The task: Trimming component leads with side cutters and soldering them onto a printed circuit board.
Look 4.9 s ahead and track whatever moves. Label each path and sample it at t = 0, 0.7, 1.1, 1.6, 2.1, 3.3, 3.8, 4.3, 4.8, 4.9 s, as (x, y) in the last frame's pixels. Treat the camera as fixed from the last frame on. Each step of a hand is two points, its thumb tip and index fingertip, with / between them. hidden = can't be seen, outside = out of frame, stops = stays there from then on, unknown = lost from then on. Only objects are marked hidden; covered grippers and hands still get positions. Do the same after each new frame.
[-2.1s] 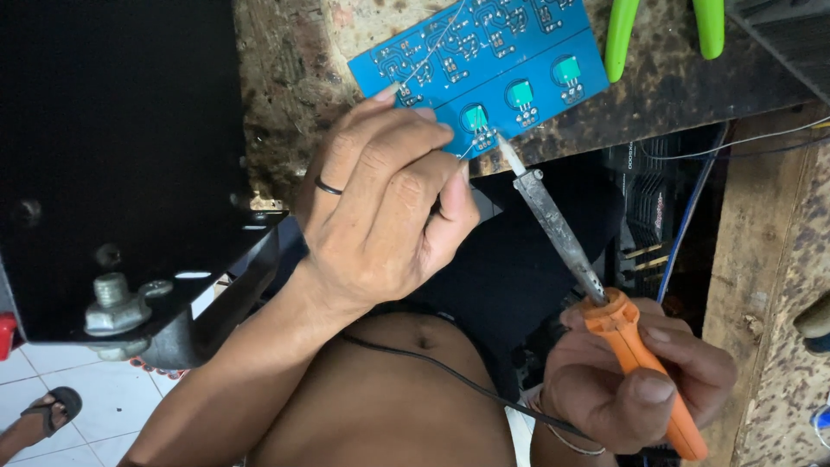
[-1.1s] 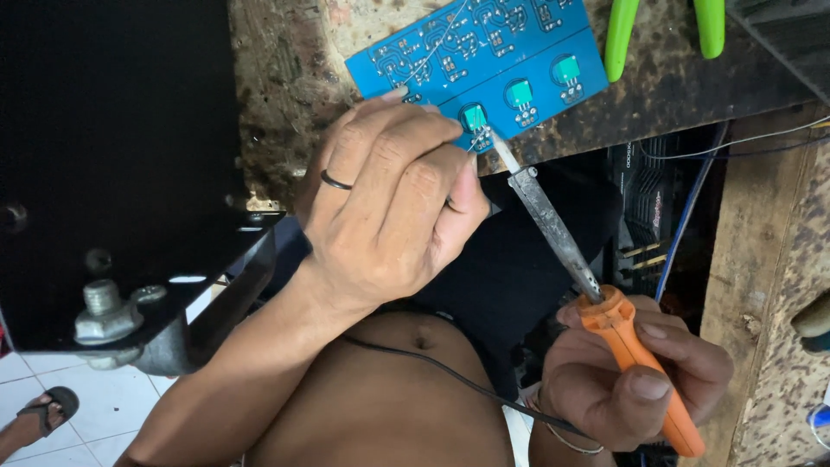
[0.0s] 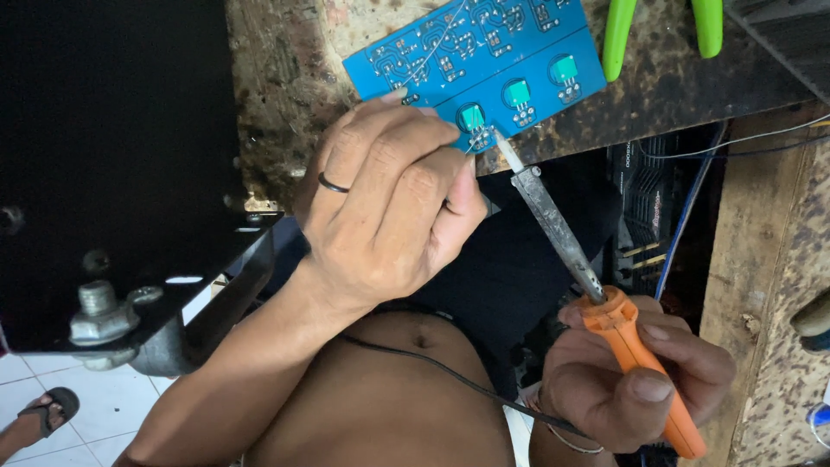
orange-handled soldering iron: (608, 311) outside outside outside outside stops
green-handled side cutters: (663, 19) (663, 19) (663, 19) outside (747, 76) (528, 219) (529, 221) (538, 218) stops
blue printed circuit board: (469, 64) (495, 61) (485, 68) (493, 74) (480, 80) (495, 66) stops
thin silver solder wire: (415, 73) (427, 60) (389, 87) (408, 31) (460, 7) stops
left hand: (460, 148)/(458, 161) (444, 187)/(437, 170) (430, 184)/(424, 175) (464, 160)/(412, 57) (487, 168)/(424, 19) (497, 164)/(442, 36) (497, 161)/(440, 36) (499, 162)/(444, 41) (498, 160)/(445, 47) (499, 160)/(447, 47)
right hand: (654, 370)/(648, 328) (809, 275)/outside (766, 120)/outside (738, 27)/outside (777, 135)/(792, 97) (498, 224)/(523, 167) (498, 219)/(522, 169) (513, 212)/(552, 165) (512, 203)/(551, 160) (513, 204)/(553, 161)

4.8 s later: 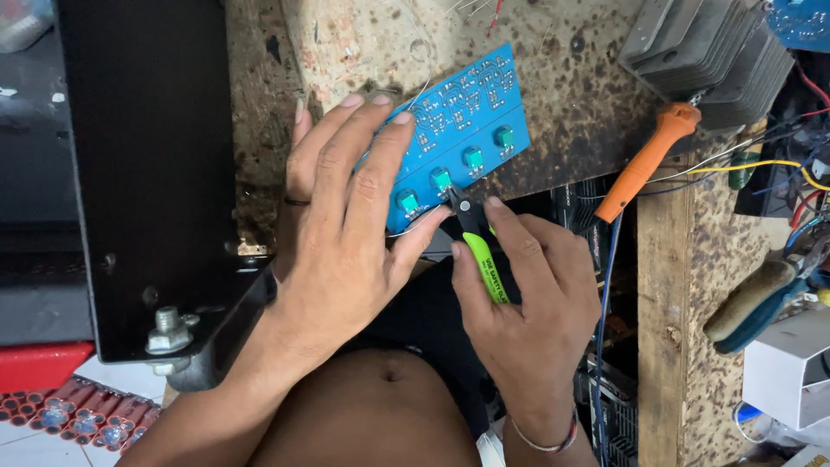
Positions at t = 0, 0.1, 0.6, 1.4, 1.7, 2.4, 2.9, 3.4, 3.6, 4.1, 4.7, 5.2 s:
thin silver solder wire: (416, 100) (416, 100) (416, 100) (416, 100) (416, 100) (416, 100) (416, 100) (416, 100) (416, 100) (416, 100) (416, 100) (403, 120)
left hand: (452, 205)/(407, 125) (453, 205)/(408, 125) (453, 205)/(409, 125) (452, 206)/(408, 125) (453, 205)/(407, 123) (452, 203)/(407, 122) (453, 205)/(406, 121) (453, 204)/(404, 121) (452, 204)/(404, 122) (451, 202)/(401, 121) (451, 201)/(406, 124) (443, 199)/(435, 143)

